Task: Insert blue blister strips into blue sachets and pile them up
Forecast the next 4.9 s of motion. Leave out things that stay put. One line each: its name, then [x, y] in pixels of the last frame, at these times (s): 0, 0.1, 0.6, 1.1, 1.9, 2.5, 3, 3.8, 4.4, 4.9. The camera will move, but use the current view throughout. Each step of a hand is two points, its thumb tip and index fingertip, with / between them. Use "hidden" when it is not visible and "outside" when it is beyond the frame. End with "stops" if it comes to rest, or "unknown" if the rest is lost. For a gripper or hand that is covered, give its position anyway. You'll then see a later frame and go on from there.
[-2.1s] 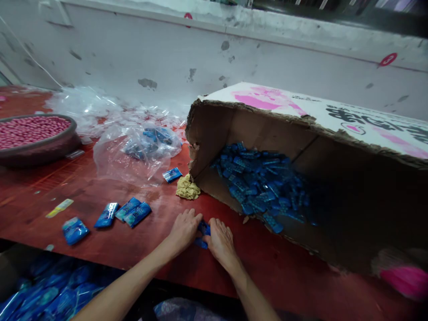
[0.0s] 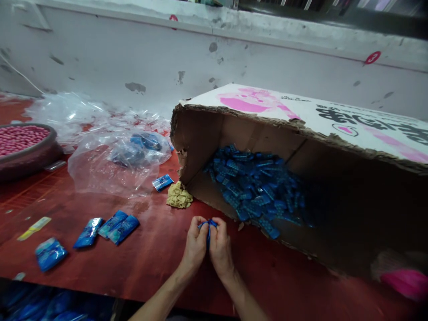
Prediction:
blue sachet: hidden hidden hidden [218, 218] [223, 218] [206, 241] [206, 248] [198, 256] [198, 257] [194, 253]
crumpled yellow rag: [179, 195] [179, 195] [179, 195] [180, 193] [180, 203] stops
left hand: [206, 224]/[205, 225] [207, 223]/[207, 221] [202, 232]/[207, 219] [182, 199]/[178, 199] [180, 210]/[179, 210] [206, 239]/[206, 244] [203, 243]/[201, 251] [193, 246]/[193, 259] [192, 252]/[191, 261] [189, 250]/[187, 261]
right hand: [213, 229]/[210, 222] [216, 227]/[213, 219] [216, 239]/[217, 225] [224, 229]/[224, 220] [228, 220]/[227, 217] [210, 240]/[210, 241] [213, 240]/[210, 252] [225, 237]/[221, 230] [215, 230]/[211, 216] [225, 223]/[225, 205]

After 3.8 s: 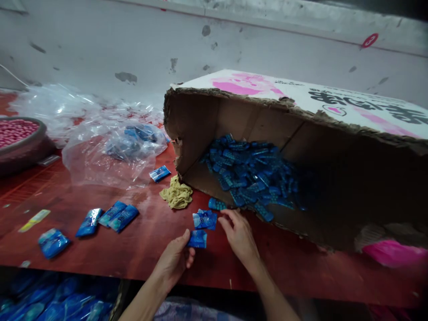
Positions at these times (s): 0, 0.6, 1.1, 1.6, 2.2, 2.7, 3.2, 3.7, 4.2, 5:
blue blister strip: [217, 204] [214, 205] [220, 208] [216, 227] [215, 238] stops
right hand: [221, 221]/[218, 215] [212, 215]/[208, 202] [221, 208]/[220, 192] [219, 232]/[222, 213] [216, 251]/[225, 236] [219, 250]/[228, 235] [219, 249]/[230, 235] [220, 250]/[228, 237] [216, 256]/[224, 244] [219, 249]/[229, 235]

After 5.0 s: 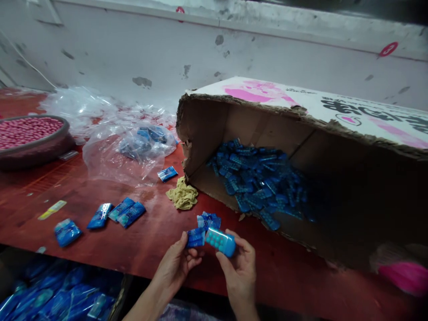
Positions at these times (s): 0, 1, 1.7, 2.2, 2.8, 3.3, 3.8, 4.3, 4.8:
blue blister strip: [220, 242] [215, 248] [215, 248] [216, 246] [217, 245] [217, 245] [211, 250] [212, 250] [221, 245]
left hand: [190, 234]/[193, 244] [193, 233]/[195, 240] [193, 231]/[193, 233] [193, 233]/[194, 235] [194, 232]/[195, 237] [194, 233]/[195, 237] [195, 233]/[191, 231] [195, 234]/[193, 237] [192, 234]/[190, 238]
right hand: [222, 252]/[234, 239] [217, 263]/[227, 250] [216, 260]/[226, 248] [219, 258]/[227, 245] [220, 255]/[228, 237] [221, 256]/[228, 240] [211, 257]/[219, 250] [214, 256]/[221, 250] [226, 249]/[226, 243]

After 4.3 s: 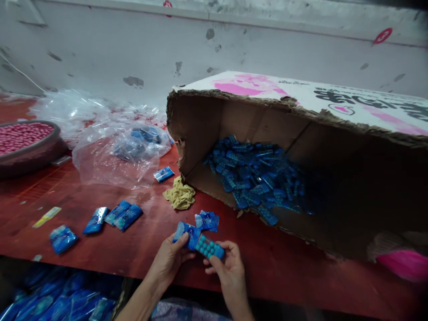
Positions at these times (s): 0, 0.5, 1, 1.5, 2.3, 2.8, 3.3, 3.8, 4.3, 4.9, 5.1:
blue sachet: [187, 235] [189, 236] [193, 241] [189, 243] [188, 240] [191, 238] [190, 238] [191, 240] [194, 242] [199, 246] [199, 245]
blue blister strip: [210, 249] [219, 243] [229, 237] [217, 237] [215, 236] [210, 246] [208, 248] [202, 251] [200, 252] [205, 254] [206, 252]
left hand: [191, 234]/[191, 236] [189, 234]/[187, 238] [195, 238]/[195, 243] [188, 237]/[186, 246] [183, 237]/[183, 243] [185, 236]/[186, 242] [185, 233]/[187, 239] [195, 237]/[196, 242] [194, 238]/[201, 232] [200, 246]/[209, 237] [201, 245]/[209, 239]
right hand: [212, 254]/[219, 248] [223, 246]/[224, 241] [204, 234]/[206, 226] [211, 238]/[208, 231] [220, 239]/[217, 228] [207, 253]/[207, 235] [206, 254]/[206, 235] [199, 258]/[197, 241] [201, 260]/[210, 226] [207, 262]/[207, 226] [206, 262]/[207, 227]

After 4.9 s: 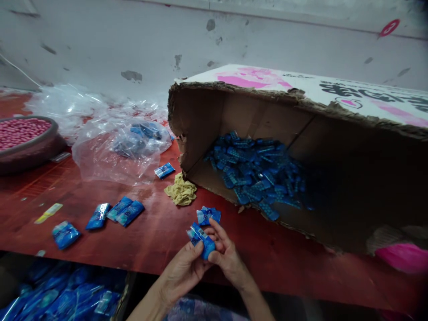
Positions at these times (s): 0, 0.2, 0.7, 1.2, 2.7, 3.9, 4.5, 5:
blue sachet: [201, 241] [202, 239] [197, 230] [198, 235] [132, 213] [138, 226] stops
blue sachet: hidden hidden hidden hidden [205, 220] [205, 220] [198, 234] [198, 233]
crumpled yellow rag: [181, 190] [181, 190] [181, 190] [181, 190] [181, 190] [184, 197] [180, 201] [180, 201]
left hand: [203, 241]/[211, 232] [204, 240]/[211, 234] [201, 231]/[203, 233] [199, 238]/[204, 234] [125, 221]/[143, 215] [183, 206]/[181, 203] [201, 245]/[199, 240] [205, 239]/[203, 240]
right hand: [210, 256]/[209, 221] [209, 256]/[209, 223] [206, 244]/[206, 233] [200, 256]/[203, 231] [214, 227]/[210, 215] [198, 212]/[196, 204] [213, 244]/[204, 238] [207, 235]/[205, 240]

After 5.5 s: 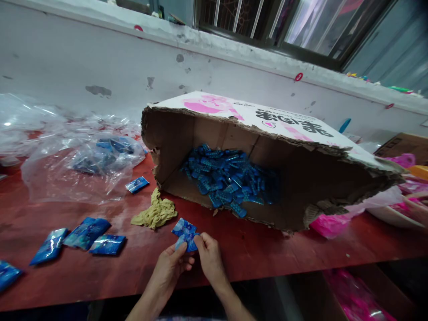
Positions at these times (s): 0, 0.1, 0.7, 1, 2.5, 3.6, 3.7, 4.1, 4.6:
blue sachet: [187, 243] [186, 244] [179, 247] [177, 247] [170, 249] [178, 255] [179, 256] [181, 257] [176, 250]
blue blister strip: [238, 210] [238, 210] [235, 217] [197, 249] [195, 252] [186, 263] [185, 265] hidden hidden
left hand: [191, 243]/[191, 245] [189, 243]/[187, 250] [174, 250]/[177, 255] [174, 248]/[177, 253] [169, 246]/[171, 249] [175, 250]/[178, 247] [177, 254]/[182, 247] [179, 256]/[186, 254] [179, 251]/[184, 251]
right hand: [197, 236]/[196, 250] [208, 228]/[205, 239] [234, 221]/[237, 216] [198, 254]/[200, 245] [197, 257]/[196, 245] [188, 266]/[186, 244] [187, 269]/[190, 234] [185, 277]/[183, 235] [180, 259]/[180, 236]

